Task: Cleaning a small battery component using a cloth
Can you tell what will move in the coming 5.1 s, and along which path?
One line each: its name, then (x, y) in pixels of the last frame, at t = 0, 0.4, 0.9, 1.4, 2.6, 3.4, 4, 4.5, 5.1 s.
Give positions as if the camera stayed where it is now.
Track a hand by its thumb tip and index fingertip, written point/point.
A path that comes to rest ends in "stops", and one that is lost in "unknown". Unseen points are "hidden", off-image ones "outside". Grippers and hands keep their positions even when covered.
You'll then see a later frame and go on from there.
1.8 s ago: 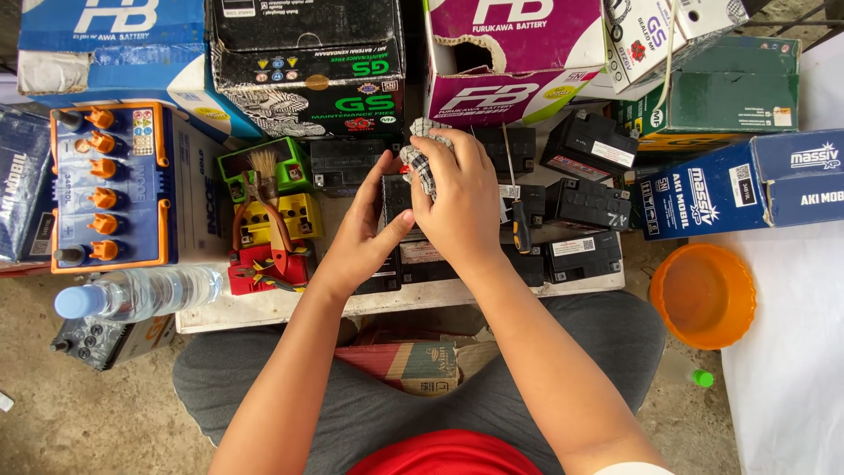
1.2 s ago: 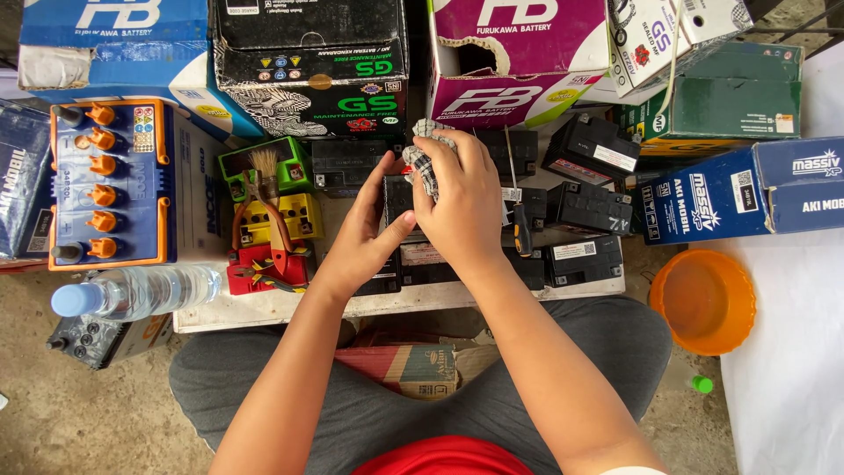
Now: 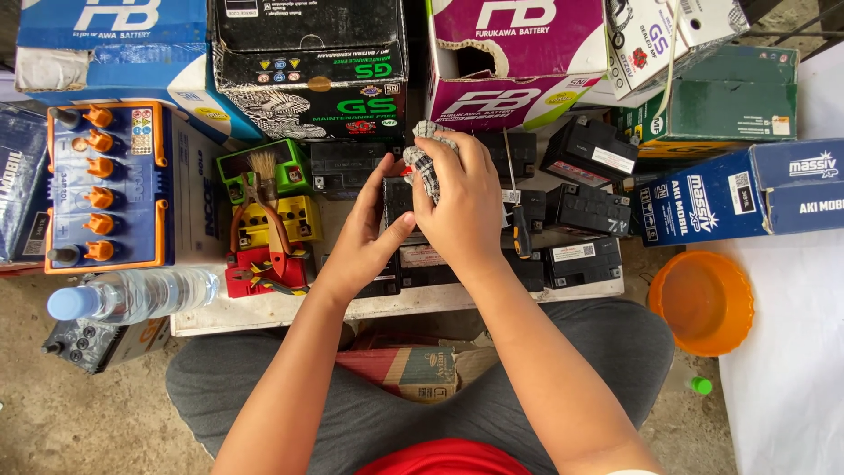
grey checked cloth: (427, 154) (427, 156) (428, 155) (431, 153) (430, 153) (429, 153) (431, 154) (457, 157) (455, 163)
right hand: (420, 170)/(419, 141) (420, 167)/(420, 140) (421, 166)/(420, 139) (423, 165)/(424, 138) (421, 161)/(424, 136) (421, 162)/(424, 136) (423, 163)/(424, 137) (451, 168)/(453, 138) (445, 174)/(447, 147)

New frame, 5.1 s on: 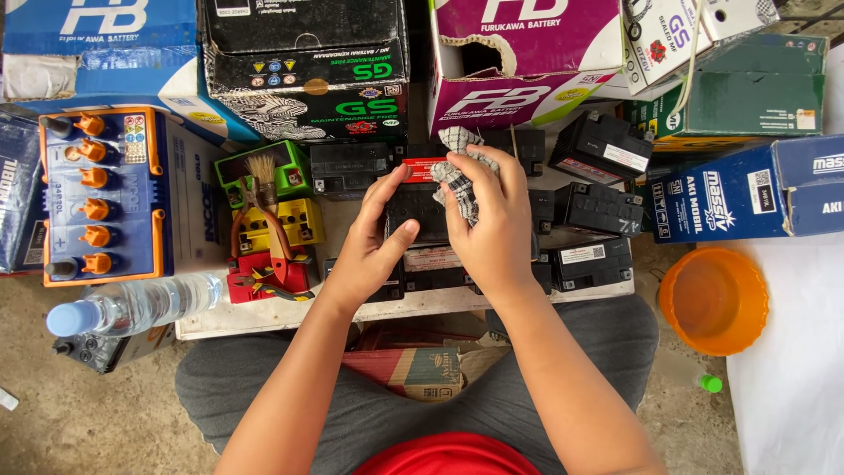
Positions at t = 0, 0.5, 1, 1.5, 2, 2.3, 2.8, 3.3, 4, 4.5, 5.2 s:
grey checked cloth: (459, 172) (460, 172) (456, 178) (447, 189) (434, 186) (474, 180) (467, 186) (468, 192) (481, 187) (453, 206) (431, 192)
left hand: (416, 224)/(403, 169) (414, 221)/(403, 169) (414, 221)/(404, 167) (414, 223)/(404, 169) (416, 225)/(392, 158) (414, 222)/(400, 167) (415, 222)/(404, 173) (413, 222)/(402, 175) (413, 221)/(402, 174) (414, 219)/(402, 175) (433, 259)/(395, 184)
right hand: (448, 182)/(450, 155) (450, 181)/(453, 155) (446, 190)/(451, 160) (432, 204)/(434, 178) (423, 204)/(422, 178) (464, 189)/(474, 162) (461, 200)/(466, 172) (464, 204)/(471, 176) (473, 190)/(487, 162) (440, 224)/(446, 196) (426, 208)/(426, 178)

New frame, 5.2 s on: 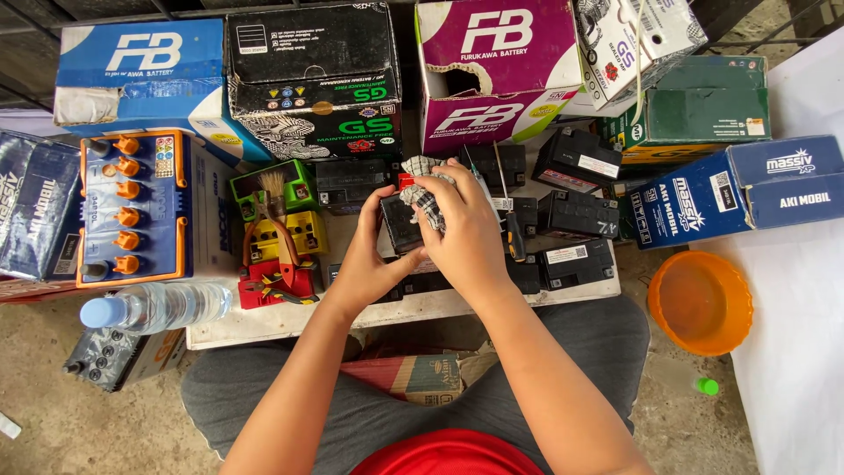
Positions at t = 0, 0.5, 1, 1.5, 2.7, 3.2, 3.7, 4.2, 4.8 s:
grey checked cloth: (422, 191) (410, 200) (421, 197) (419, 199) (535, 209) (394, 190) (404, 203) (381, 194) (382, 164)
small black battery with red print: (411, 220) (406, 221) (407, 219) (408, 221) (462, 196) (408, 209) stops
left hand: (427, 254)/(391, 188) (419, 254)/(391, 196) (420, 251)/(391, 196) (422, 253)/(390, 198) (462, 236)/(444, 162) (424, 244)/(403, 186) (426, 247)/(407, 180) (418, 243)/(403, 187) (419, 245)/(394, 183)
right hand: (419, 206)/(417, 179) (408, 222)/(405, 197) (420, 216)/(417, 191) (418, 218)/(418, 190) (522, 207)/(533, 186) (389, 210)/(383, 181) (405, 226)/(398, 197) (379, 216)/(370, 186) (380, 187)/(377, 152)

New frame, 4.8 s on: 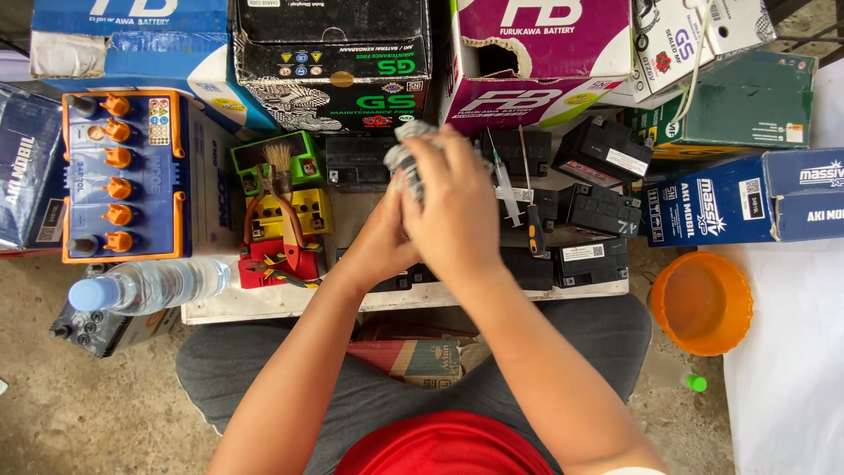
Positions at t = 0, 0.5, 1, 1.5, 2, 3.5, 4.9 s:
grey checked cloth: (411, 154) (474, 165) (492, 209) (475, 139) (464, 199) (475, 176) (477, 277)
small black battery with red print: (429, 201) (440, 202) (445, 202) (445, 204) (439, 203) (440, 204) (453, 201)
left hand: (440, 241)/(418, 171) (459, 242)/(434, 170) (461, 245)/(437, 173) (464, 247)/(438, 177) (452, 245)/(430, 179) (460, 246)/(431, 177) (449, 244)/(430, 174)
right hand: (406, 178)/(407, 141) (468, 170)/(478, 141) (484, 218)/(491, 188) (470, 145)/(482, 116) (457, 217)/(463, 188) (468, 196)/(465, 163) (467, 295)/(469, 266)

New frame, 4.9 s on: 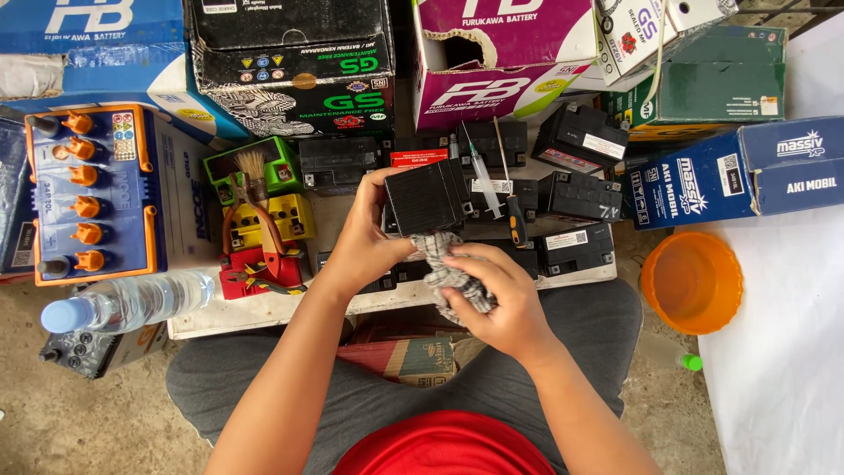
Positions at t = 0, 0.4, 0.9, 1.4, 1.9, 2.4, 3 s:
grey checked cloth: (452, 273) (495, 273) (465, 229) (463, 229) (462, 221) (414, 163) (391, 186)
small black battery with red print: (426, 198) (426, 197) (418, 210) (424, 210) (426, 202) (415, 211) (406, 213)
left hand: (426, 241)/(401, 173) (445, 240)/(408, 174) (427, 201)/(408, 158) (423, 182)/(412, 164) (437, 243)/(389, 149) (428, 263)/(394, 155) (421, 253)/(390, 159)
right hand: (444, 291)/(443, 262) (490, 269)/(497, 248) (453, 237)/(469, 213) (450, 232)/(468, 212) (450, 222)/(465, 199) (403, 172)/(411, 134) (388, 199)/(388, 164)

